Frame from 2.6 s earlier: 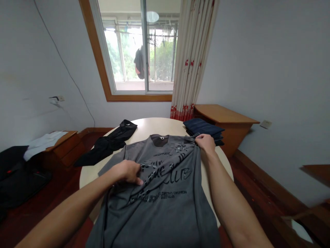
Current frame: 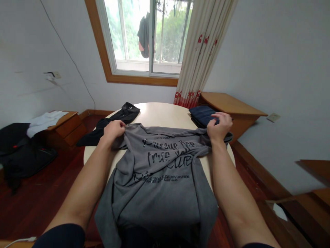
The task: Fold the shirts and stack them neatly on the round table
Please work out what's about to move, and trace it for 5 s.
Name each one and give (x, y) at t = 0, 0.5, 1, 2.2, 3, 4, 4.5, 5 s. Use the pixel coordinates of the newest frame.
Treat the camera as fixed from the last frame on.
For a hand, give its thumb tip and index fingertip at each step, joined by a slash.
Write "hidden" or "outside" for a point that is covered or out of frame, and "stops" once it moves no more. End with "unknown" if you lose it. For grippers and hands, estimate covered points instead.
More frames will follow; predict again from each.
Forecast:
gray T-shirt with black lettering: (161, 170) (160, 168) (159, 174) (160, 173) (158, 173) (160, 171) (162, 166) (161, 151)
left hand: (124, 129)/(124, 127) (140, 128)/(140, 125) (137, 151)/(137, 151) (151, 134)/(147, 128) (160, 127)/(159, 122) (121, 119)/(121, 118) (106, 92)/(102, 95) unknown
right hand: (212, 121)/(209, 116) (184, 135)/(182, 131) (187, 132)/(186, 130) (174, 134)/(177, 128) (162, 124)/(163, 121) (206, 122)/(203, 121) unknown

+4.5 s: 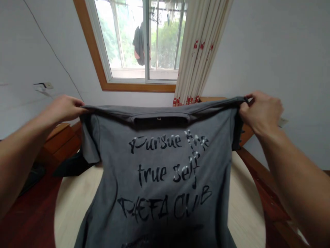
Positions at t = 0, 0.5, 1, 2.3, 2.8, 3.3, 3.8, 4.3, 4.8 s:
gray T-shirt with black lettering: (162, 196) (161, 172) (158, 173) (158, 181) (159, 181) (158, 178) stops

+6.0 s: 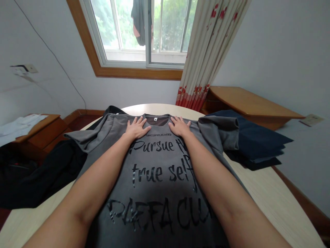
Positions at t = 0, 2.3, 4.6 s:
left hand: (150, 126)/(146, 119) (117, 104)/(109, 114) (119, 115)/(114, 115)

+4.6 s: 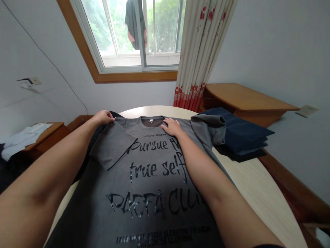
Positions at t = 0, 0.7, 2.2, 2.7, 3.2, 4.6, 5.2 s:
gray T-shirt with black lettering: (155, 193) (155, 193) (158, 193) (159, 193) (159, 191) stops
left hand: (117, 120)/(113, 120) (128, 122)/(128, 119) (157, 143)/(158, 138) (155, 141)/(158, 139) (152, 140)/(158, 140) (154, 142)/(158, 140) (154, 143)/(158, 140)
right hand: (161, 125)/(162, 121) (161, 125)/(162, 121) (211, 116)/(217, 108) (211, 108)/(214, 112) (191, 128)/(191, 127) (186, 124)/(188, 124) (176, 125)/(178, 120)

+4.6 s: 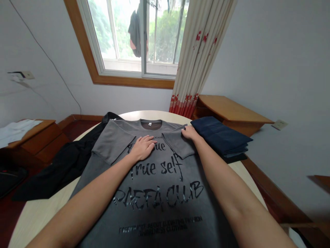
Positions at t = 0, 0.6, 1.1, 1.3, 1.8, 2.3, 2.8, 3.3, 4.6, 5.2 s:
gray T-shirt with black lettering: (156, 188) (156, 189) (155, 190) (156, 190) (156, 188) (152, 195) (152, 188) (153, 181) (155, 172) (154, 181)
left hand: (154, 144)/(157, 143) (154, 144)/(157, 143) (154, 145)/(157, 142) (154, 147)/(157, 142) (151, 157)/(151, 147) (123, 190)/(126, 174) (135, 156)/(132, 145) (142, 140)/(138, 133) (126, 169)/(130, 166) (73, 210)/(74, 192)
right hand: (182, 130)/(184, 129) (173, 130)/(175, 125) (170, 127)/(174, 123) (165, 129)/(168, 125) (169, 149)/(173, 141) (174, 174)/(178, 160) (170, 152)/(175, 141) (168, 140)/(173, 134) (188, 161)/(185, 155) (209, 185)/(206, 175)

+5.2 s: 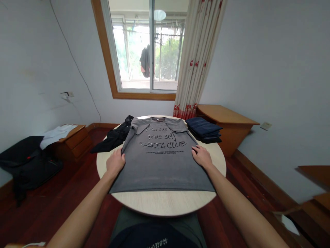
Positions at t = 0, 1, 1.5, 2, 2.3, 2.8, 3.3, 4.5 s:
gray T-shirt with black lettering: (161, 146) (169, 147) (168, 146) (168, 141) (169, 141) (167, 147) stops
left hand: (123, 153)/(121, 148) (165, 163)/(163, 163) (142, 126)/(141, 128) unknown
right hand: (193, 150)/(192, 147) (194, 154)/(192, 150) (158, 153)/(156, 147) (162, 155)/(157, 155) (164, 158)/(157, 156) (166, 160)/(157, 159) (164, 160)/(156, 159) (171, 145)/(169, 144)

